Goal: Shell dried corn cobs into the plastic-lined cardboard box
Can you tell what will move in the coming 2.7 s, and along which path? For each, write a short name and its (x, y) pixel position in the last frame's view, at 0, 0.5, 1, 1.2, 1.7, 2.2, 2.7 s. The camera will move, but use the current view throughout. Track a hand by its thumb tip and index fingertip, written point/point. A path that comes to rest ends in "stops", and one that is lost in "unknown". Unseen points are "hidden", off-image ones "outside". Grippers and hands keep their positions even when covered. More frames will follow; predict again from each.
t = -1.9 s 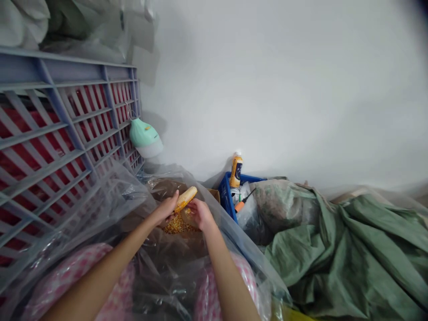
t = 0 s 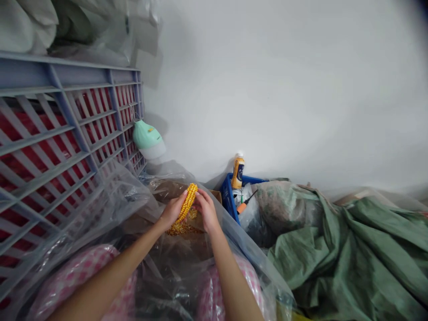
right hand: (196, 194)/(195, 189) (195, 195)/(191, 193) (192, 195)/(187, 194) (190, 195)/(185, 194) (181, 205)/(181, 198) (183, 202)/(180, 196) (199, 192)/(186, 207)

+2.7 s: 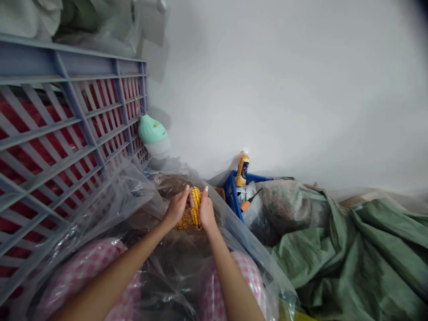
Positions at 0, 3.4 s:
right hand: (205, 188)/(191, 203) (204, 188)/(192, 187)

